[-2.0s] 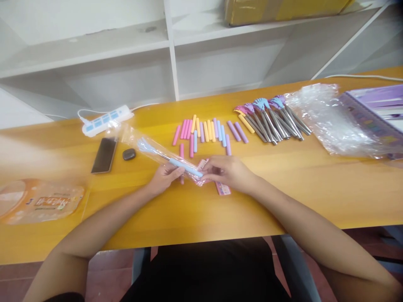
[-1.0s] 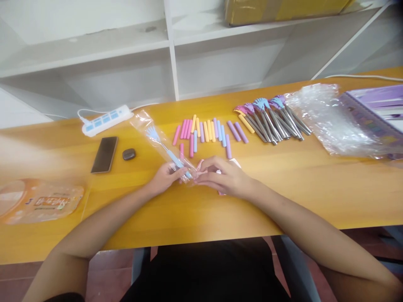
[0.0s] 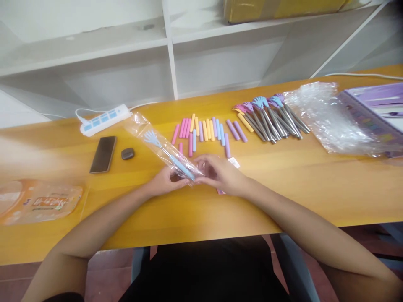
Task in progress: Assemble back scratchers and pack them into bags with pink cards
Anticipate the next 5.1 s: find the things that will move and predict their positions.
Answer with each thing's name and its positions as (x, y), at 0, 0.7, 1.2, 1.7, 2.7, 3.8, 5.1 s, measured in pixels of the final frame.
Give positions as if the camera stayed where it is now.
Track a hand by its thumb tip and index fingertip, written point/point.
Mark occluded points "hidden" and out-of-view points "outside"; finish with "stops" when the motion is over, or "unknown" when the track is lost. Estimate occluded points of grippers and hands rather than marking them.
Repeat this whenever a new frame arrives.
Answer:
blue back scratcher with blue handle: (170, 157) (173, 164) (178, 163) (181, 188) (197, 219) (205, 226) (205, 228)
clear plastic bag: (165, 151) (164, 157) (171, 153) (180, 182) (201, 219) (206, 221) (207, 223)
pink card: hidden hidden hidden hidden (219, 164) (207, 162) (202, 163)
left hand: (191, 182)/(193, 176) (193, 186)/(196, 183) (191, 190)/(195, 188) (167, 147)/(165, 152) (179, 160)/(178, 159) (181, 178)/(198, 162) (169, 166)/(195, 163)
right hand: (194, 182)/(195, 165) (194, 181)/(206, 180) (197, 186)/(199, 184) (204, 204)/(208, 201) (220, 170)/(220, 161) (212, 156)/(209, 157) (205, 164)/(206, 160)

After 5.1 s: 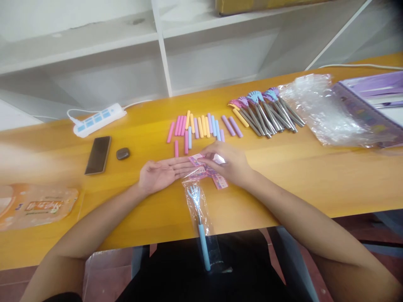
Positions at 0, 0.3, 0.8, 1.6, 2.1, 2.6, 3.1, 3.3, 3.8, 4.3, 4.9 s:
pink card: (196, 160) (196, 163) (191, 168) (191, 175) (191, 174) (193, 174) (192, 174) (192, 175) (190, 177) stops
left hand: (163, 165)/(190, 161) (164, 166)/(190, 161) (165, 165)/(191, 166) (165, 165)/(193, 159) (167, 165)/(194, 159) (167, 166)/(195, 160) (184, 178)/(196, 161) (190, 188)/(197, 173) (190, 189)/(199, 179) (190, 182)/(196, 182) (190, 184)/(195, 185)
right hand: (200, 161)/(201, 157) (199, 163)/(197, 159) (198, 167)/(188, 163) (198, 171)/(192, 172) (199, 168)/(191, 167) (197, 163)/(193, 154) (199, 162)/(194, 158) (198, 168)/(194, 167) (197, 180)/(193, 181) (195, 181)/(194, 182) (193, 183)/(183, 165)

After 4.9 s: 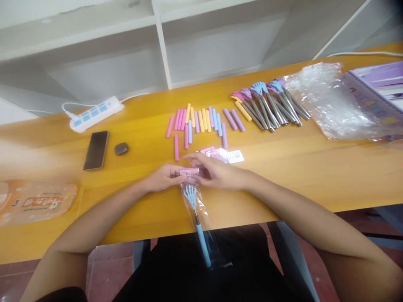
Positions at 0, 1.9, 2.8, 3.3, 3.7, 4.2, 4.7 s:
telescopic metal shaft with blue claw: hidden hidden hidden hidden (225, 97) (192, 127) (180, 156)
blue handle grip: (190, 133) (190, 133) (190, 133) (190, 133) (190, 133) (190, 133) (174, 155)
right hand: (193, 178)/(183, 161) outside (281, 102)/(284, 102) unknown

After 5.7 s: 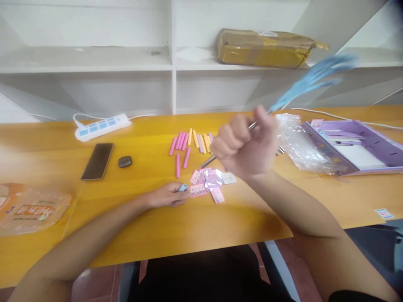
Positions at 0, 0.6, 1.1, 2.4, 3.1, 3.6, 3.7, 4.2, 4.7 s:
telescopic metal shaft with blue claw: (258, 123) (220, 165) (216, 173) (200, 162) (193, 168) (186, 177) (186, 178) (186, 179) (189, 173)
blue handle grip: (181, 190) (180, 194) (181, 196) (174, 183) (176, 181) (177, 183) (178, 183) (178, 183) (174, 179)
left hand: (193, 195)/(180, 200) (191, 205)/(176, 198) (187, 206)/(176, 200) (181, 186)/(169, 188) (179, 186)/(170, 187) (178, 187)/(172, 188) (179, 187)/(172, 188) (179, 187)/(173, 189) (172, 180)/(172, 185)
right hand: (242, 104)/(243, 143) (215, 149)/(213, 175) (214, 158)/(212, 181) (235, 127)/(225, 146) (204, 141)/(211, 153) (198, 154)/(203, 165) (198, 156)/(203, 167) (195, 157)/(200, 168) (208, 171)/(202, 158)

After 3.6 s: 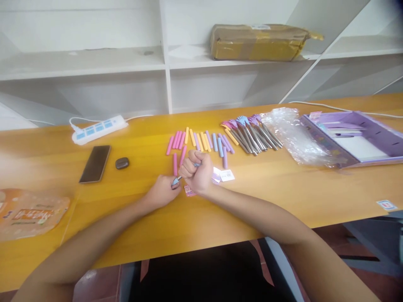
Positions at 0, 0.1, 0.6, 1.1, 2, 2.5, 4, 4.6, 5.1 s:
telescopic metal shaft with blue claw: (183, 176) (182, 177) (182, 178) (187, 172) (183, 174) (229, 157) (163, 159) (164, 160) (196, 153)
blue handle grip: (174, 182) (175, 182) (175, 183) (171, 179) (169, 176) (149, 163) (150, 163) (151, 164) (155, 162)
left hand: (176, 186)/(169, 187) (176, 186)/(169, 188) (177, 186)/(170, 188) (170, 180)/(170, 185) (166, 177)/(164, 181) (145, 163)/(147, 166) (148, 164)/(148, 169) (149, 164)/(149, 168) (152, 163)/(151, 168)
right hand: (192, 152)/(198, 163) (192, 154)/(198, 165) (189, 155)/(195, 166) (202, 169)/(196, 156) (194, 175)/(186, 173) (313, 151)/(298, 154) (175, 160)/(173, 159) (173, 159)/(171, 159) (239, 142)/(230, 144)

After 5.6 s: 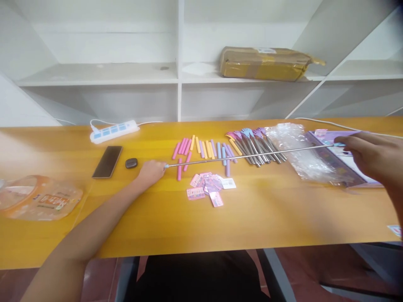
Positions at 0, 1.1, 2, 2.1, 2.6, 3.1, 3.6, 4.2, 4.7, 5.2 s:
telescopic metal shaft with blue claw: (253, 155) (170, 161) (182, 160) (192, 159) (253, 155) (247, 151) (176, 161) (172, 161) stops
right hand: (351, 145)/(330, 145) (179, 161)/(178, 162) (203, 159)/(197, 158) (223, 158)/(219, 158) (356, 145)/(342, 134) (329, 143)/(330, 134) (198, 159)/(197, 160) (211, 142)/(217, 145) (297, 144)/(309, 152) unknown

